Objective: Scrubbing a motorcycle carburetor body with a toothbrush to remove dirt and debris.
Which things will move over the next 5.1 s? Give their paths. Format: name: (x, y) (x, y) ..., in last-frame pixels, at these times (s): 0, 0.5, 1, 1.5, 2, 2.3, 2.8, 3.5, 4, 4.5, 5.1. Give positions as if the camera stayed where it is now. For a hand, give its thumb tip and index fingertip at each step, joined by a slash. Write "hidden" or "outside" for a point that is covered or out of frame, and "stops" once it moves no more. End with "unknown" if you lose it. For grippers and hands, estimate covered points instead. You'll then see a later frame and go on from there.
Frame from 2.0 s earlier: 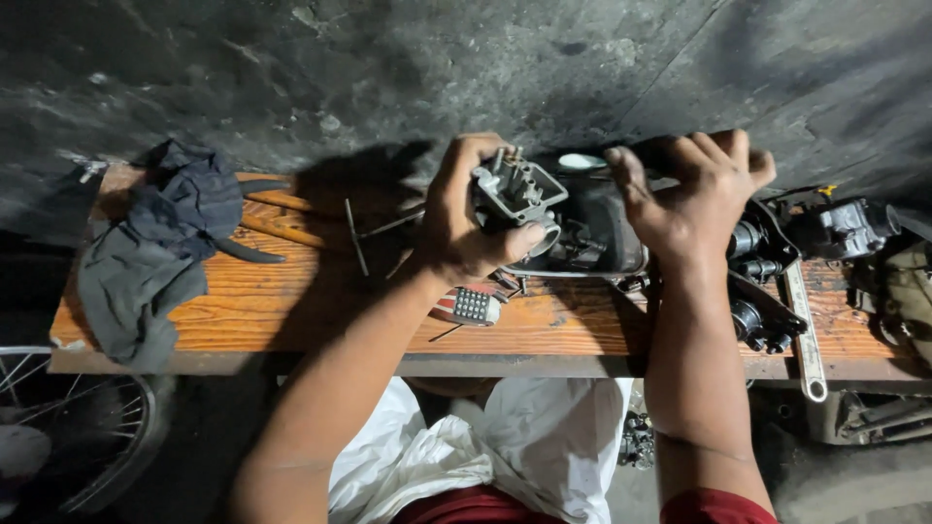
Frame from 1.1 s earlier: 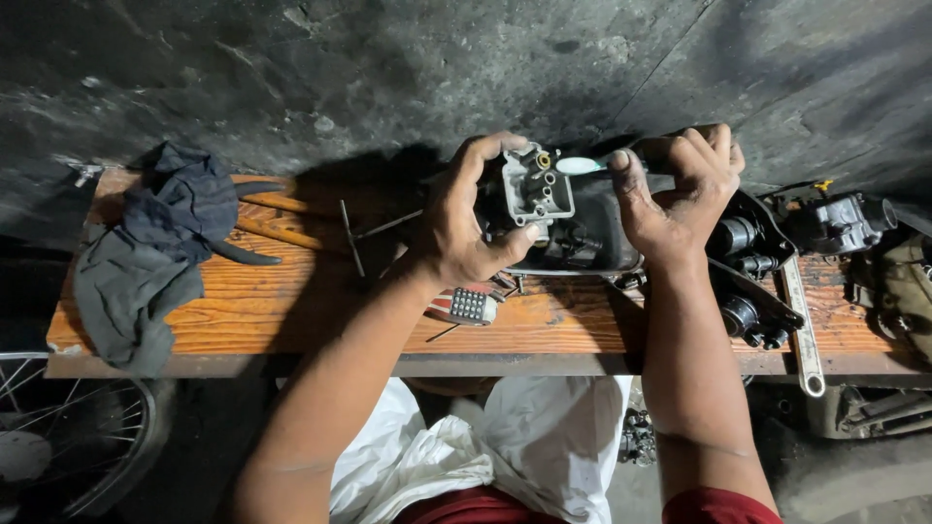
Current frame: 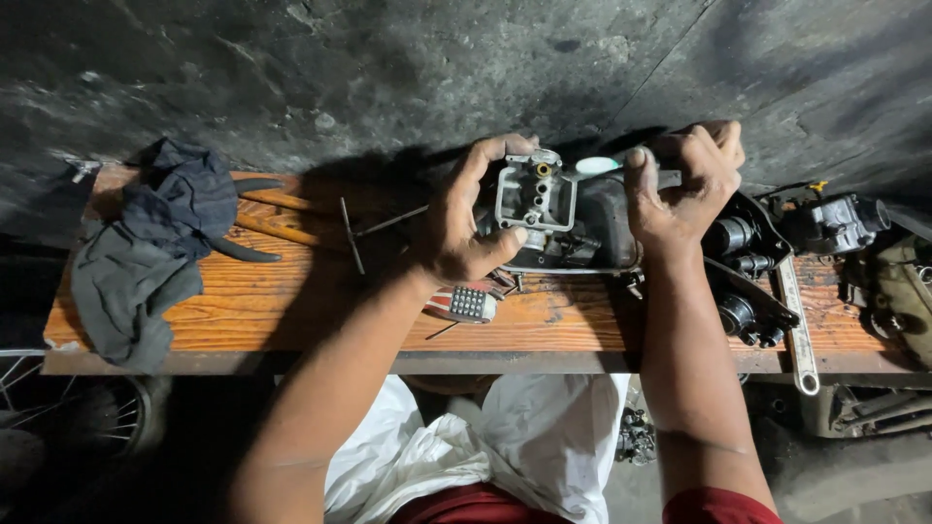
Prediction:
silver metal carburetor body: (533, 196) (531, 198) (532, 197) (535, 200) (536, 202) (534, 193) (535, 197) (544, 214) (543, 204) (544, 211) (543, 222)
green and white toothbrush: (629, 162) (613, 192) (608, 197) (635, 170) (612, 186) (633, 174) (610, 179) (585, 187) (635, 159) (614, 166) (600, 178)
left hand: (525, 235)/(529, 148) (522, 236)/(526, 147) (524, 236)/(532, 153) (514, 238)/(532, 152) (521, 240)/(535, 154) (519, 231)/(527, 146) (523, 235)/(532, 150) (530, 241)/(550, 161) (531, 233)/(540, 153) (531, 238)/(542, 159) (533, 251)/(543, 164)
right hand: (633, 152)/(645, 164) (622, 187)/(635, 189) (619, 196)/(646, 185) (655, 165)/(677, 160) (622, 178)/(647, 181) (651, 163)/(671, 166) (619, 169)/(651, 174) (595, 184)/(615, 181) (638, 150)/(653, 164) (617, 162)/(630, 169) (604, 172)/(611, 171)

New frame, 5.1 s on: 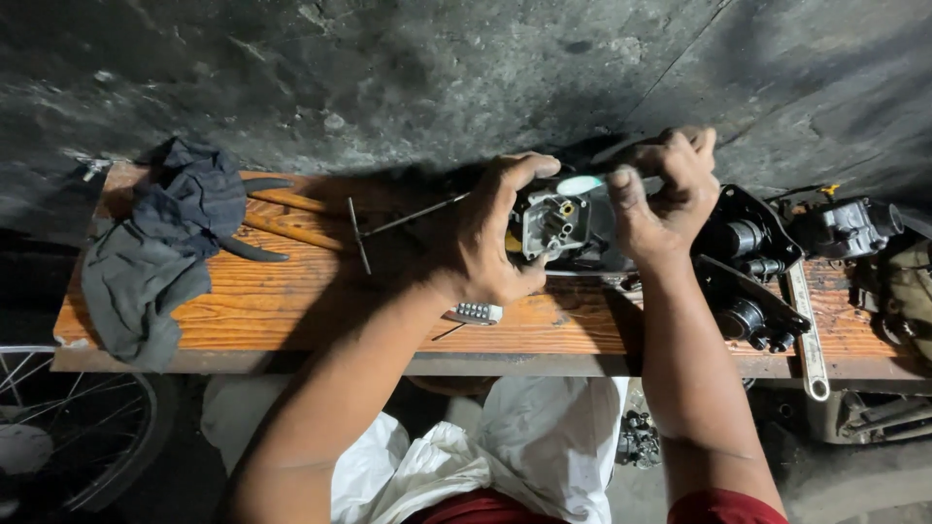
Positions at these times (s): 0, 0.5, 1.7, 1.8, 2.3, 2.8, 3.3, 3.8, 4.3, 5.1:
silver metal carburetor body: (552, 224) (544, 214) (543, 229) (544, 234) (544, 223) (557, 235) (562, 193) (559, 195) (532, 160) (526, 148)
green and white toothbrush: (610, 180) (641, 154) (616, 182) (611, 188) (643, 151) (618, 188) (639, 175) (632, 179) (651, 142) (618, 167)
left hand: (542, 253)/(554, 166) (542, 255)/(538, 155) (547, 267)/(550, 177) (551, 270)/(553, 179) (560, 270)/(543, 176) (576, 282)/(548, 186) (571, 240)/(550, 140) (552, 239)/(553, 141) (542, 206)/(509, 117) (539, 195)/(486, 111)
right hand: (615, 174)/(621, 174) (636, 144)/(650, 156) (620, 175)/(632, 169) (620, 180)/(618, 177) (653, 143)/(662, 151) (598, 185)/(587, 185) (583, 178)/(612, 165) (581, 178)/(610, 169) (685, 153)/(646, 147) (629, 187)/(636, 171)

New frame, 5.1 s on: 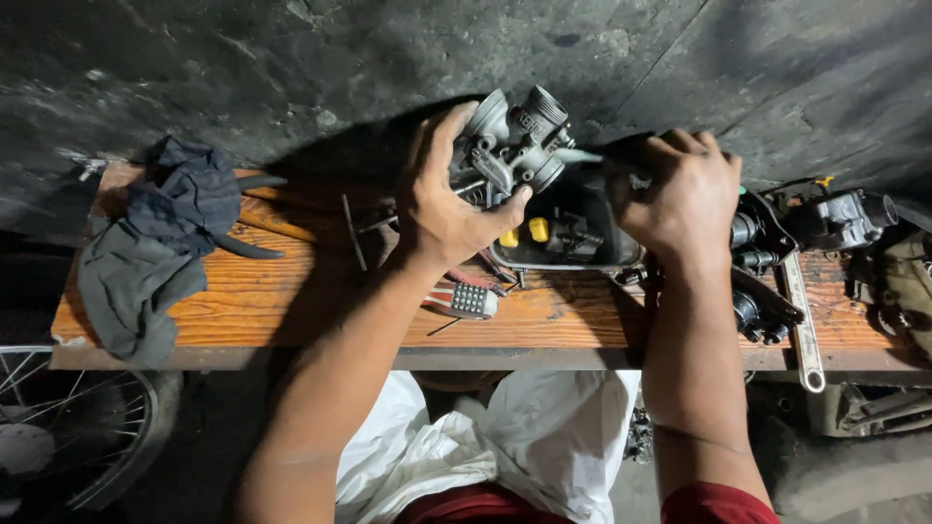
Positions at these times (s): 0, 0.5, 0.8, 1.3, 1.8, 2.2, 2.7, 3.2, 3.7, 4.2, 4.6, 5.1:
silver metal carburetor body: (517, 143) (548, 191) (549, 201) (553, 195) (553, 204) (555, 206) (545, 197) (546, 202) (567, 209) (575, 201) (582, 211) (574, 215)
green and white toothbrush: (612, 162) (626, 138) (594, 171) (630, 148) (599, 173) (602, 174) (628, 156) (614, 167) (642, 153) (644, 147) (620, 168) (610, 177)
left hand: (531, 189)/(476, 106) (545, 236)/(537, 151) (544, 239)/(543, 157) (541, 230)/(543, 154) (536, 232)/(546, 160) (536, 236)/(550, 159) (531, 233)/(540, 157) (533, 234)/(545, 159) (545, 241)/(549, 167) (542, 245)/(525, 160) (559, 261)/(542, 169) (557, 251)/(551, 167)
right hand: (623, 181)/(629, 165) (616, 150)/(625, 132) (604, 172)/(612, 170) (641, 148)/(650, 148) (613, 170)/(628, 163) (610, 171)/(623, 159) (643, 150)/(660, 149) (627, 159)/(643, 159) (653, 143)/(650, 146) (655, 136)/(658, 145) (631, 157)/(616, 174) (624, 167)/(610, 178)

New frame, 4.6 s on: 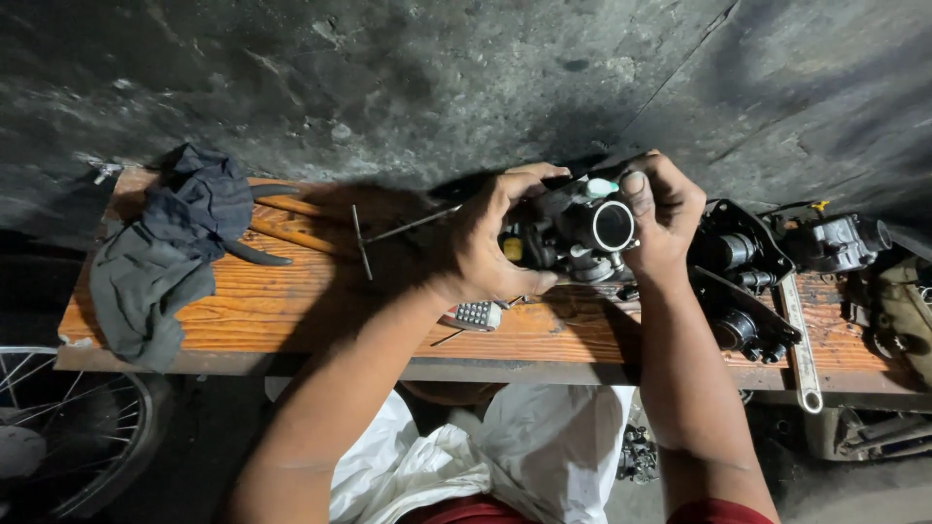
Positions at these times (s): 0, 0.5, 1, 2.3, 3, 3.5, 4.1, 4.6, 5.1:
silver metal carburetor body: (585, 227) (577, 230) (561, 235) (539, 225) (540, 223) (537, 215) (534, 204) (531, 194) (525, 183)
green and white toothbrush: (622, 186) (613, 195) (592, 189) (645, 170) (629, 175) (593, 201) (586, 187) (621, 175) (612, 169)
left hand: (562, 274)/(547, 185) (560, 265)/(556, 184) (562, 248)/(571, 176) (541, 263)/(547, 175) (533, 260)/(539, 179) (542, 249)/(533, 170) (555, 240)/(524, 160) (542, 229)/(514, 158) (539, 217)/(500, 153)
right hand: (633, 176)/(618, 192) (626, 186)/(612, 196) (603, 186)/(603, 189) (655, 166)/(661, 174) (644, 169)/(645, 178) (605, 192)/(607, 204) (600, 183)/(612, 190) (634, 167)/(642, 175) (623, 162)/(640, 162)

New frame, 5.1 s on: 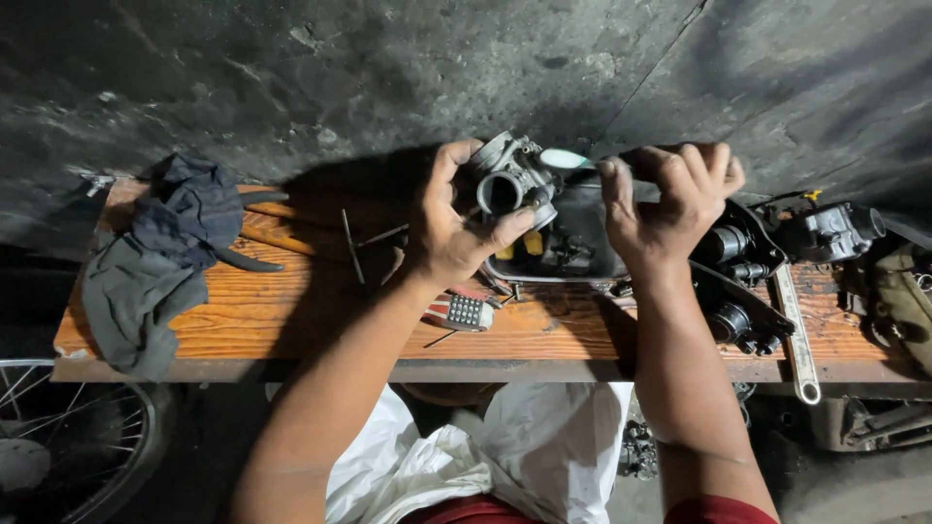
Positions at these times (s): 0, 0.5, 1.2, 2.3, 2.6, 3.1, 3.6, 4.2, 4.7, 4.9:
green and white toothbrush: (599, 166) (588, 168) (615, 152) (596, 179) (599, 175) (590, 182) (622, 163) (607, 193) (593, 179) (600, 185)
left hand: (526, 216)/(485, 153) (532, 211)/(490, 154) (514, 209)/(491, 151) (509, 213)/(494, 150) (518, 220)/(507, 151) (509, 221)/(498, 149) stops
right hand: (608, 159)/(626, 158) (596, 160)/(619, 164) (625, 147)/(638, 157) (604, 170)/(617, 177) (612, 167)/(625, 174) (598, 175)/(616, 174) (634, 155)/(646, 164) (609, 185)/(632, 186) (599, 170)/(623, 173) (606, 181)/(626, 181)

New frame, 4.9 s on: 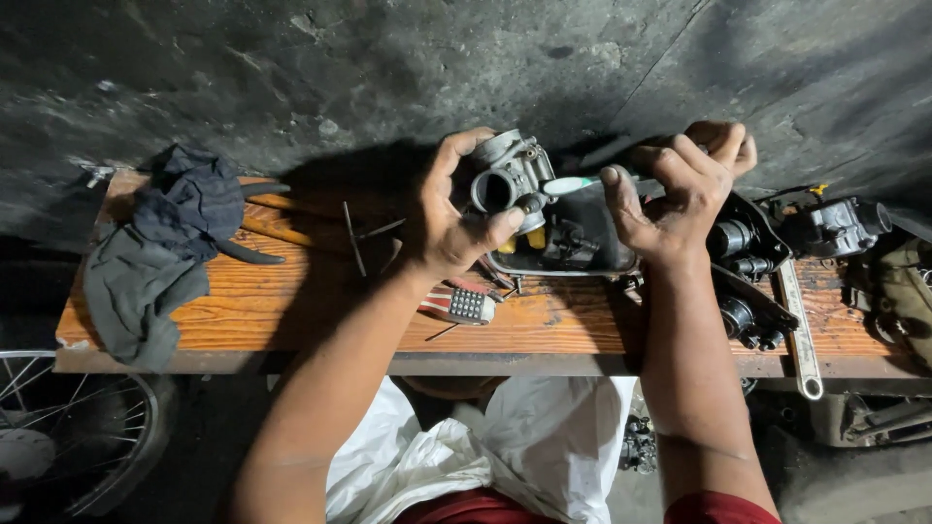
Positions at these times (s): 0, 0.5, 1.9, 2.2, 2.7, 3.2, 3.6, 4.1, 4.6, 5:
silver metal carburetor body: (510, 179) (517, 184) (512, 186) (527, 208) (520, 199) (544, 196) (520, 160) (529, 187) (518, 183) (524, 177)
green and white toothbrush: (603, 179) (598, 167) (605, 192) (625, 181) (617, 208) (644, 170) (632, 166) (622, 166) (613, 166) (575, 191)
left hand: (522, 213)/(498, 138) (517, 216)/(502, 144) (495, 201)/(498, 132) (502, 217)/(519, 144) (494, 214)/(518, 144) (532, 233)/(531, 146) (539, 219)/(492, 157) (551, 240)/(516, 135) (532, 222)/(498, 146) (541, 221)/(506, 148)
right hand: (609, 174)/(629, 175) (614, 159)/(637, 158) (613, 189)/(617, 184) (635, 180)/(637, 172) (632, 203)/(625, 189) (650, 167)/(652, 165) (640, 148)/(679, 180) (575, 207)/(590, 192) (619, 157)/(640, 184) (576, 188)/(606, 182)

